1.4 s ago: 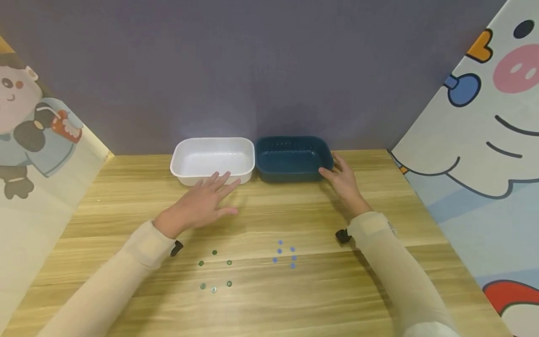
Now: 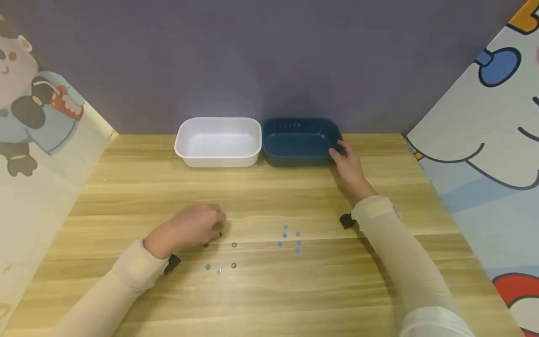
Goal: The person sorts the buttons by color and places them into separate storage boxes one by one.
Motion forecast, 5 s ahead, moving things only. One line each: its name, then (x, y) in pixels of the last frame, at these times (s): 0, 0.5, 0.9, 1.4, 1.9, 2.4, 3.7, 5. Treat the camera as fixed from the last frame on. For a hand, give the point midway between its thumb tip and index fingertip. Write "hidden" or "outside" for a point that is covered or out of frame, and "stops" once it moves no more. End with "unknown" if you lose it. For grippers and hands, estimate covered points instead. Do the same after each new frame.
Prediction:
dark teal storage box: (302, 141) (302, 141) (303, 144) (304, 148) stops
small green button: (219, 234) (219, 232) (220, 231) (230, 224) (241, 215) (253, 200) (276, 158) hidden
left hand: (219, 236) (218, 238) (220, 237) (226, 227) (239, 217) (252, 203) (278, 157) (280, 154)
right hand: (338, 144) (338, 144) (339, 146) (341, 151) (341, 155) stops

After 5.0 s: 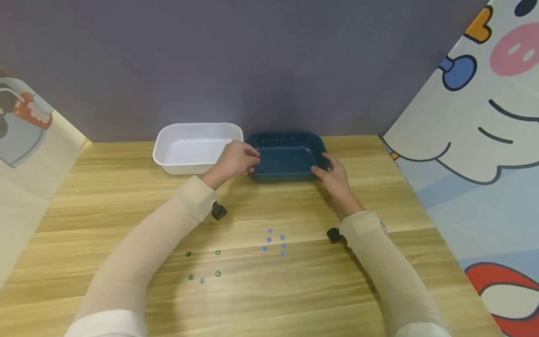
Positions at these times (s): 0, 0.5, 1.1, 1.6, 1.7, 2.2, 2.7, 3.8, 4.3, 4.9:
small green button: (218, 252) (218, 252) (218, 252) (218, 252) (218, 252) (218, 252) (218, 252) (219, 249) (219, 249) (225, 242)
left hand: (261, 158) (249, 167) (243, 182) (236, 190) (234, 192) (233, 207) (228, 223) (215, 252) (215, 253) (224, 245)

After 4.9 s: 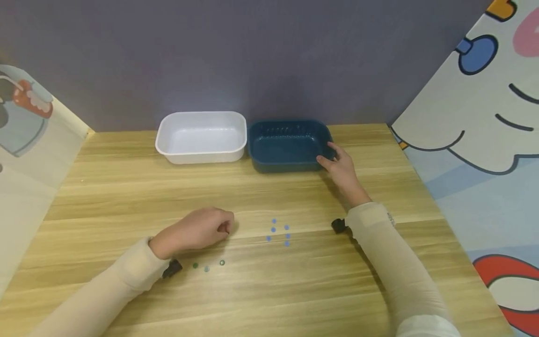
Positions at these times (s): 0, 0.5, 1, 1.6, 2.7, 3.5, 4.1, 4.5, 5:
small green button: (229, 233) (233, 217) (238, 206) (243, 194) (258, 172) (260, 154) (258, 152) hidden hidden
left hand: (228, 237) (235, 220) (238, 209) (243, 197) (259, 173) (262, 155) (260, 153) (259, 155) (254, 160)

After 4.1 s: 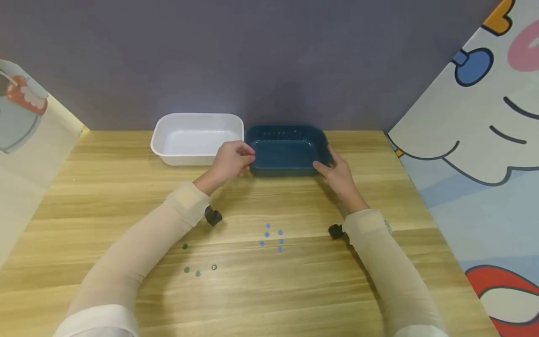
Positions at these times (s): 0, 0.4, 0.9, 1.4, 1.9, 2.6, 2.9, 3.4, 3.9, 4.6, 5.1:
left hand: (256, 156) (255, 158) (250, 164) (246, 175) (238, 194) (230, 214) (228, 228) (226, 248) (215, 266) (212, 267) (211, 265)

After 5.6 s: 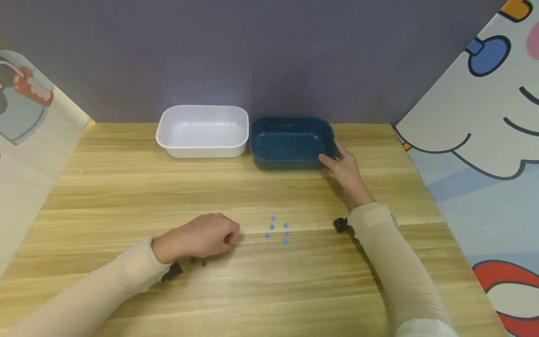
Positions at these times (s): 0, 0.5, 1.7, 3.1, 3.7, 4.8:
small green button: hidden (240, 222) (240, 207) (250, 185) (255, 173) (261, 156)
left hand: (230, 249) (240, 226) (240, 210) (250, 186) (255, 175) (261, 155)

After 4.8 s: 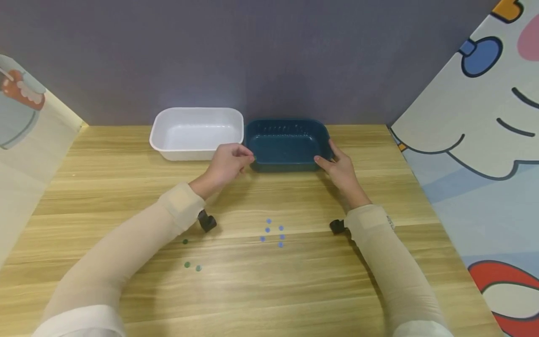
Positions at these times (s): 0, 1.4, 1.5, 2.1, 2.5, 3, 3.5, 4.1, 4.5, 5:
left hand: (255, 158) (244, 158) (241, 161) (234, 180) (233, 202) (218, 236) (200, 240) (186, 243) stops

